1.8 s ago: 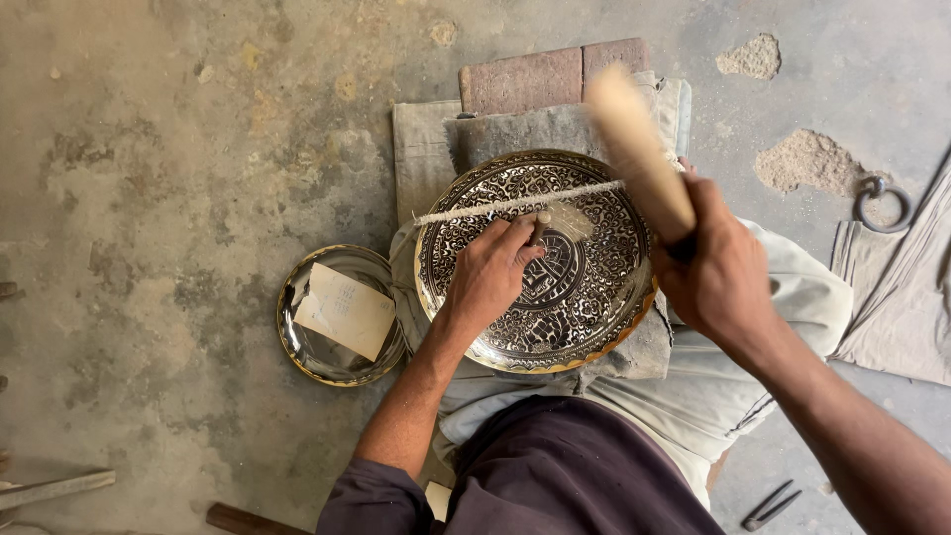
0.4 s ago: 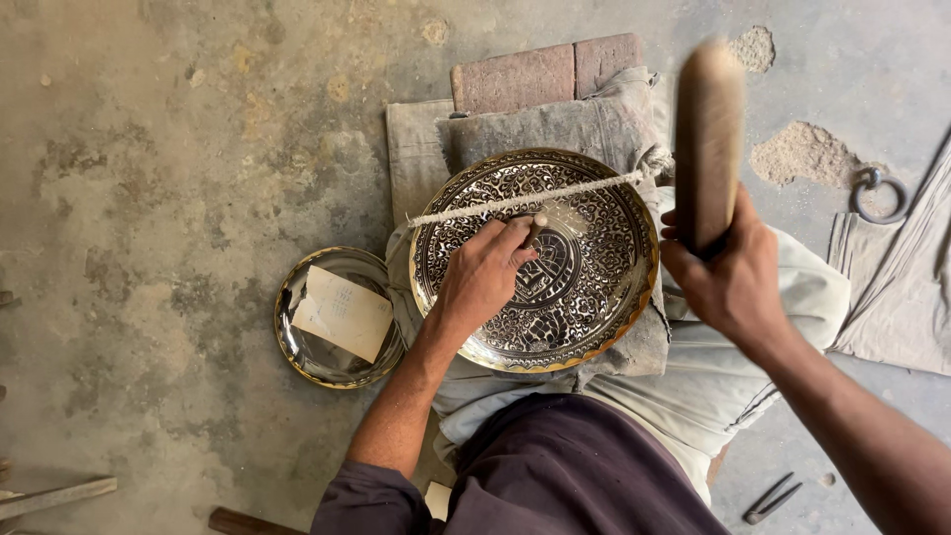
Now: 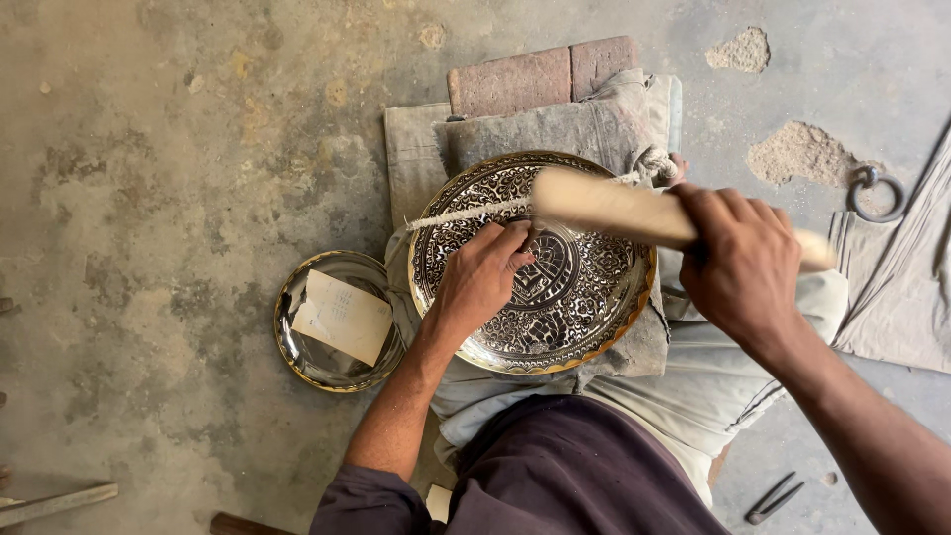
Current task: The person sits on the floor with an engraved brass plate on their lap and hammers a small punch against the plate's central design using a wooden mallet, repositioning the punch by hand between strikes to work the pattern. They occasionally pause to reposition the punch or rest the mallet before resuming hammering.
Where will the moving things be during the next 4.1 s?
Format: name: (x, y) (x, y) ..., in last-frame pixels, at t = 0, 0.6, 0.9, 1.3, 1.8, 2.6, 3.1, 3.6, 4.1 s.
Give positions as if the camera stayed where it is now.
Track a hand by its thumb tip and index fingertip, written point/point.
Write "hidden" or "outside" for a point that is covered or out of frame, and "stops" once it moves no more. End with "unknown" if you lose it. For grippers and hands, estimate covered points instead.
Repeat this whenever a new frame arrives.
wooden mallet stick: (676, 220) (680, 220) (671, 198) (712, 157) (695, 164) (783, 286) (797, 391) (800, 418) (803, 408)
small metal punch: (530, 235) (528, 234) (529, 235) (530, 236) (529, 237) (382, 288) (350, 371) (352, 419) (381, 414)
left hand: (533, 253)/(532, 226) (529, 253)/(529, 230) (528, 259)/(526, 227) (531, 256)/(530, 229) (527, 257)/(530, 228) (405, 295)/(396, 290) (375, 372)/(348, 356) (376, 419)/(345, 404) (391, 412)/(377, 401)
right hand: (689, 228)/(681, 190) (689, 231)/(686, 190) (688, 246)/(688, 197) (681, 236)/(696, 196) (678, 237)/(685, 190) (739, 332)/(773, 320) (750, 378)/(767, 383) (753, 407)/(770, 407) (755, 399)/(765, 402)

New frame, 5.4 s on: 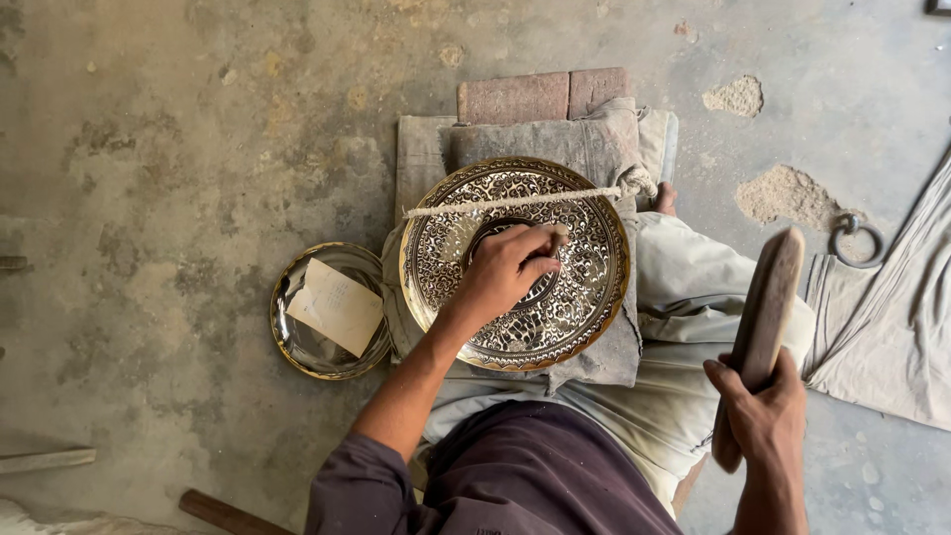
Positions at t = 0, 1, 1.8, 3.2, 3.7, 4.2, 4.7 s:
wooden mallet stick: (759, 345) (703, 312) (712, 300) (715, 274) (712, 274) (704, 262) (716, 285)
small metal punch: (556, 241) (580, 252) (581, 252) (574, 247) stops
left hand: (558, 264)/(561, 231) (555, 267)/(585, 244) (563, 266)/(581, 243) (566, 263)/(577, 237) (565, 262)/(577, 236) stops
right hand: (714, 365)/(738, 360) (705, 325)/(718, 270) (706, 324)/(730, 263) (717, 296)/(735, 243) (711, 292)/(716, 244) (708, 290)/(721, 249) (720, 299)/(727, 256)

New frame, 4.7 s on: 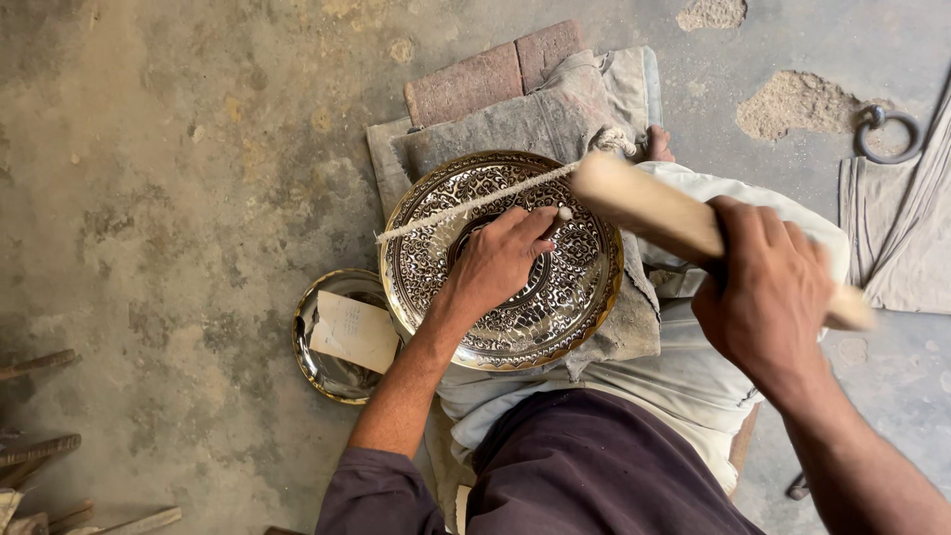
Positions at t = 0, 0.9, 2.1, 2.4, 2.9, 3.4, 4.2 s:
wooden mallet stick: (716, 238) (708, 210) (703, 153) (689, 188) (685, 180) (678, 167) (685, 159)
small metal punch: (557, 223) (535, 208) (541, 216) (542, 214) (542, 211) (542, 211) (526, 212)
left hand: (551, 242)/(555, 209) (546, 226)/(547, 197) (547, 240)/(539, 206) (548, 237)/(542, 201) (547, 237)/(539, 204) (545, 235)/(541, 202) (538, 230)/(529, 204)
right hand: (724, 252)/(721, 204) (729, 250)/(726, 195) (701, 210)/(702, 153) (710, 207)/(697, 136) (702, 195)/(684, 147) (711, 196)/(695, 162) (716, 195)/(686, 129)

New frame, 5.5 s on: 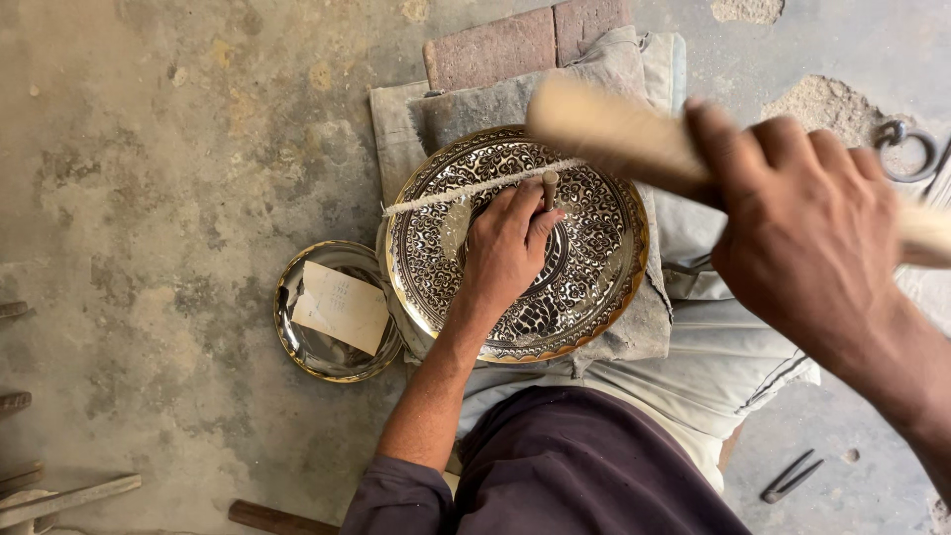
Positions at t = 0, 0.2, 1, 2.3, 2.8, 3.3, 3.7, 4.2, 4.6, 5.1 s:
wooden mallet stick: (736, 172) (729, 167) (734, 195) (703, 166) (686, 154) (717, 175) (722, 183) (708, 157) (696, 160) (693, 155)
small metal punch: (548, 192) (548, 191) (549, 196) (530, 201) (526, 190) (529, 195) (533, 197) (517, 199) (524, 204) (522, 194)
left hand: (560, 210)/(551, 183) (560, 211)/(550, 186) (557, 211)/(549, 190) (548, 207)/(532, 200) (546, 204)/(530, 201) (546, 204)/(530, 199) (546, 204)/(535, 187) (540, 205)/(526, 204) stops
right hand: (738, 177)/(709, 98) (735, 189)/(710, 106) (748, 191)/(703, 126) (694, 161)/(657, 115) (711, 165)/(658, 104) (712, 165)/(664, 105) (724, 176)/(687, 120) (759, 184)/(709, 120) (705, 157)/(658, 117) (686, 149)/(651, 110)

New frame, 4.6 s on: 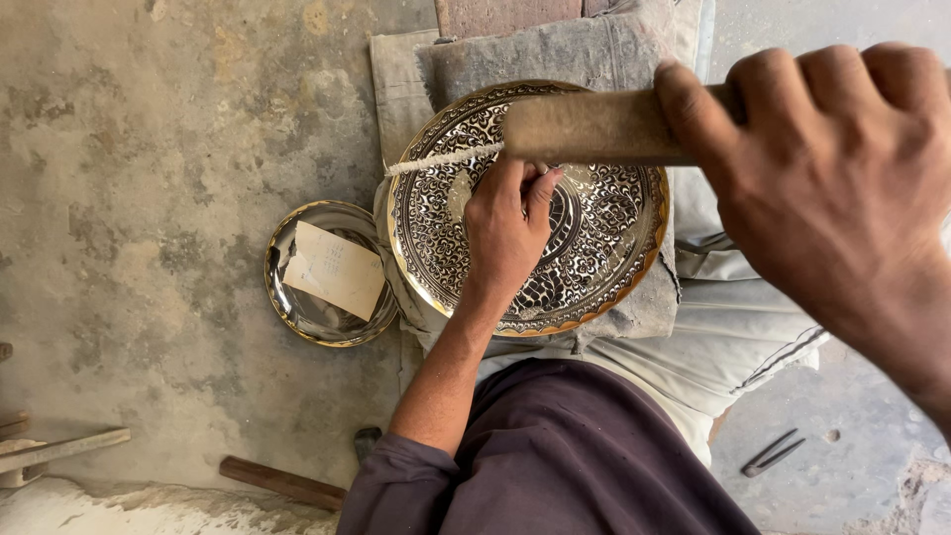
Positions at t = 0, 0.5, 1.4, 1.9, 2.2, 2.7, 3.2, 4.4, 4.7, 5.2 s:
wooden mallet stick: (743, 125) (742, 119) (726, 117) (713, 93) (749, 120) (743, 110) (723, 94) (752, 138) (731, 92) (771, 137)
small metal punch: (539, 168) (538, 157) (537, 153) (539, 148) (543, 152) (547, 146) (550, 146) (559, 144) (563, 144) (566, 151)
left hand: (558, 170)/(541, 168) (558, 167)/(539, 165) (556, 169)/(538, 151) (559, 168)/(541, 152) (558, 167)/(545, 148) (559, 169)/(547, 135) (560, 170)/(552, 130) (560, 168)/(558, 127) stops
right hand: (752, 122)/(707, 73) (733, 112)/(701, 64) (742, 123)/(705, 58) (760, 121)/(719, 55) (755, 125)/(713, 70) (779, 136)/(748, 64) (769, 139)/(755, 71) (769, 149)/(755, 84) (767, 151)/(763, 77) (778, 146)/(762, 91)

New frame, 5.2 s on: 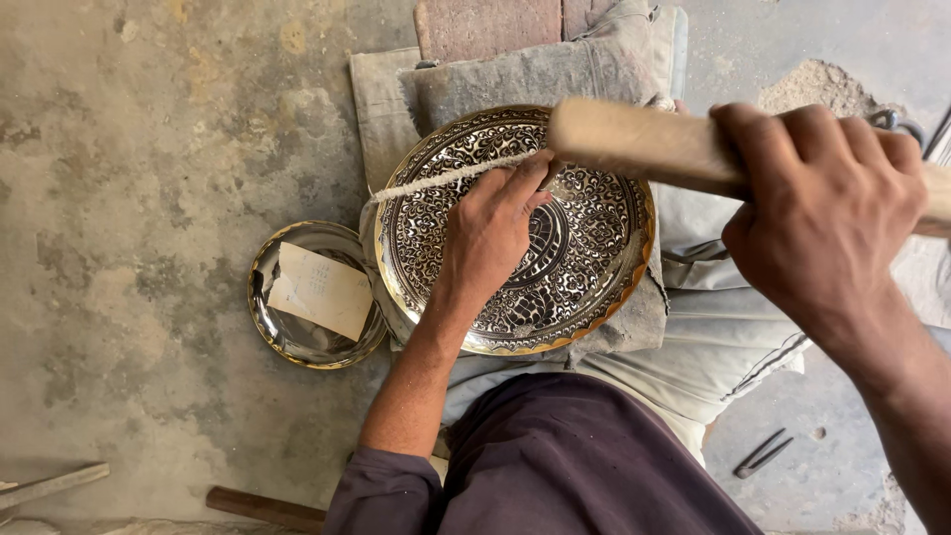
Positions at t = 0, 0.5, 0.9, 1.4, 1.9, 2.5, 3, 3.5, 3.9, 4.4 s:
wooden mallet stick: (750, 160) (736, 130) (726, 149) (731, 130) (811, 202) (787, 338) (792, 358) (781, 340) (777, 239) (726, 255)
small metal punch: (551, 172) (558, 169) (561, 168) (566, 171) (439, 252) (377, 302) (449, 331) (455, 315) (516, 257) (512, 269)
large engraved brass plate: (514, 229) (514, 229) (514, 229) (514, 229) (514, 229) (516, 223) (530, 214) (530, 225) stops
left hand: (544, 193)/(549, 150) (546, 195)/(552, 149) (544, 194)/(554, 151) (544, 195)/(559, 156) (460, 261)/(450, 245) (404, 311)/(385, 296) (475, 331)/(459, 330) (474, 315)/(463, 306) (537, 262)/(528, 253) (536, 261)/(526, 258)
right hand: (757, 169)/(740, 117) (751, 173)/(749, 108) (744, 161)/(736, 119) (739, 179)/(741, 122) (742, 261)/(777, 221) (749, 316)/(765, 316) (753, 339)/(776, 337) (740, 328)/(763, 328) (738, 290)/(785, 241) (658, 250)/(635, 197)

